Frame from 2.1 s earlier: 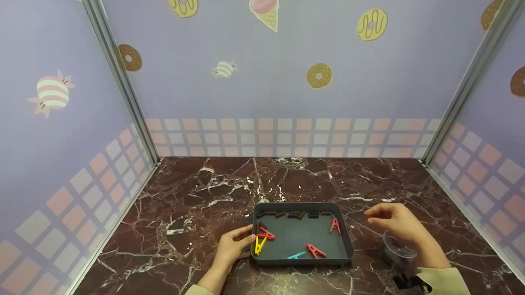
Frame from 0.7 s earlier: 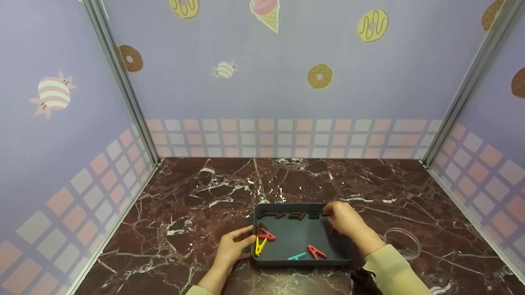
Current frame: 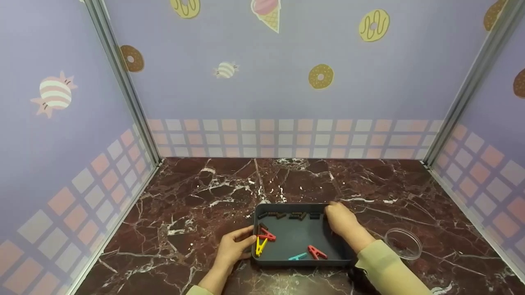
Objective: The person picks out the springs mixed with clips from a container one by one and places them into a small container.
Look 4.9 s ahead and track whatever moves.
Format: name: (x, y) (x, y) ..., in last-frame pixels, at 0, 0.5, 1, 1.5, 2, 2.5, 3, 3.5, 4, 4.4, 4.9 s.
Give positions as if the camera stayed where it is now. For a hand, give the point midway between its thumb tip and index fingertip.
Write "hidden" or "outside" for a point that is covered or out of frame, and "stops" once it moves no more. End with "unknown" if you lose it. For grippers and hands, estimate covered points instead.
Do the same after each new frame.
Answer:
brown coil spring: (325, 216) (324, 216) (323, 217) (324, 218) (331, 219) (355, 220) (384, 226) (398, 238) hidden hidden hidden
right hand: (327, 213) (324, 215) (321, 213) (322, 215) (328, 216) (353, 217) (381, 222) (395, 236) (391, 230) (383, 215) (361, 208)

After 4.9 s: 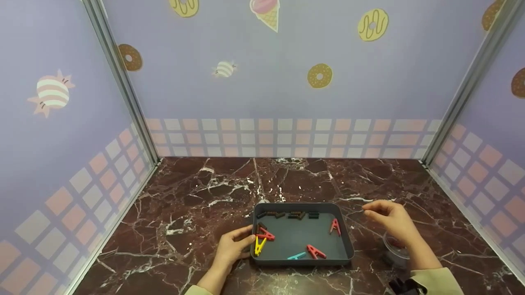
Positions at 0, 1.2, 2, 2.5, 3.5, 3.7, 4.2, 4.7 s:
black coil spring: (313, 217) (313, 217) (313, 217) (316, 220) (320, 220) (322, 220) (331, 221) (356, 219)
right hand: (360, 207) (314, 206) (311, 214) (314, 217) (318, 216) (320, 217) (328, 217) (352, 215)

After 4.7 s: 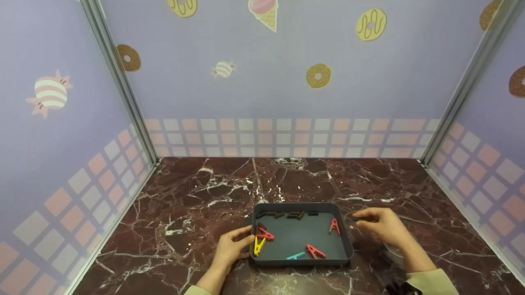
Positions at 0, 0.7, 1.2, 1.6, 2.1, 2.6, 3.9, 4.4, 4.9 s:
black coil spring: (355, 219) (391, 227) (400, 232) (400, 234) hidden hidden hidden hidden hidden
right hand: (351, 215) (386, 224) (396, 231) (397, 232) (397, 231) (393, 226) (352, 208) (335, 207) (320, 209)

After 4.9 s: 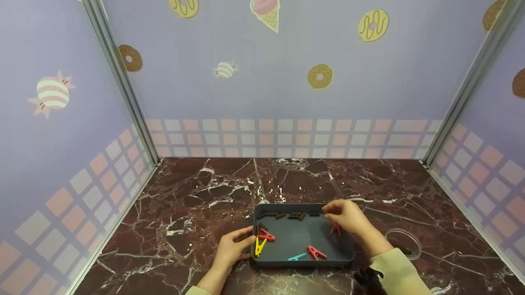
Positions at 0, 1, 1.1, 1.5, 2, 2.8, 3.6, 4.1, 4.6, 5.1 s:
black coil spring: (314, 215) (316, 217) (316, 216) (317, 220) (317, 220) (326, 222) (350, 221) (377, 222) (399, 233) (402, 240)
right hand: (321, 209) (314, 214) (315, 215) (315, 216) (315, 217) (323, 218) (346, 218) (372, 220) (394, 231) (398, 238)

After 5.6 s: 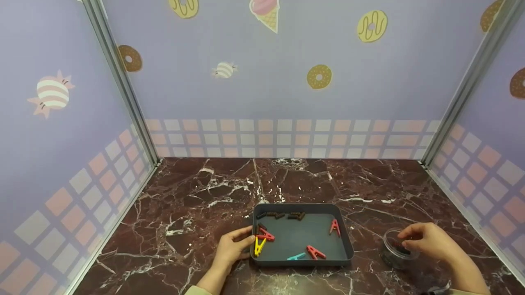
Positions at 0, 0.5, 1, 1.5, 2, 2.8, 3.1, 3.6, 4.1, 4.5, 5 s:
right hand: (397, 238) (397, 238) (387, 226) (369, 214) (353, 208) (325, 208) (314, 208) (303, 212) (300, 215) (300, 219) (303, 219)

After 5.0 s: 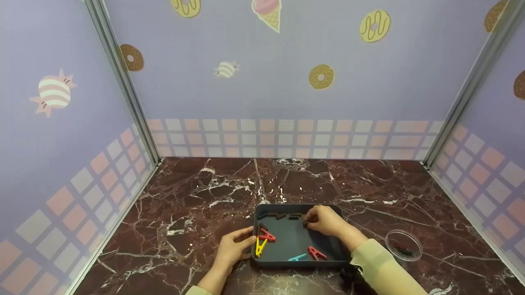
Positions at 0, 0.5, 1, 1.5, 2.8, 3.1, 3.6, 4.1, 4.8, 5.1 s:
brown coil spring: (305, 221) (313, 222) (333, 223) (362, 226) (397, 244) hidden hidden hidden hidden hidden
right hand: (304, 220) (311, 219) (330, 221) (358, 223) (394, 243) (390, 237) (375, 222) (355, 215) (329, 207) (317, 207)

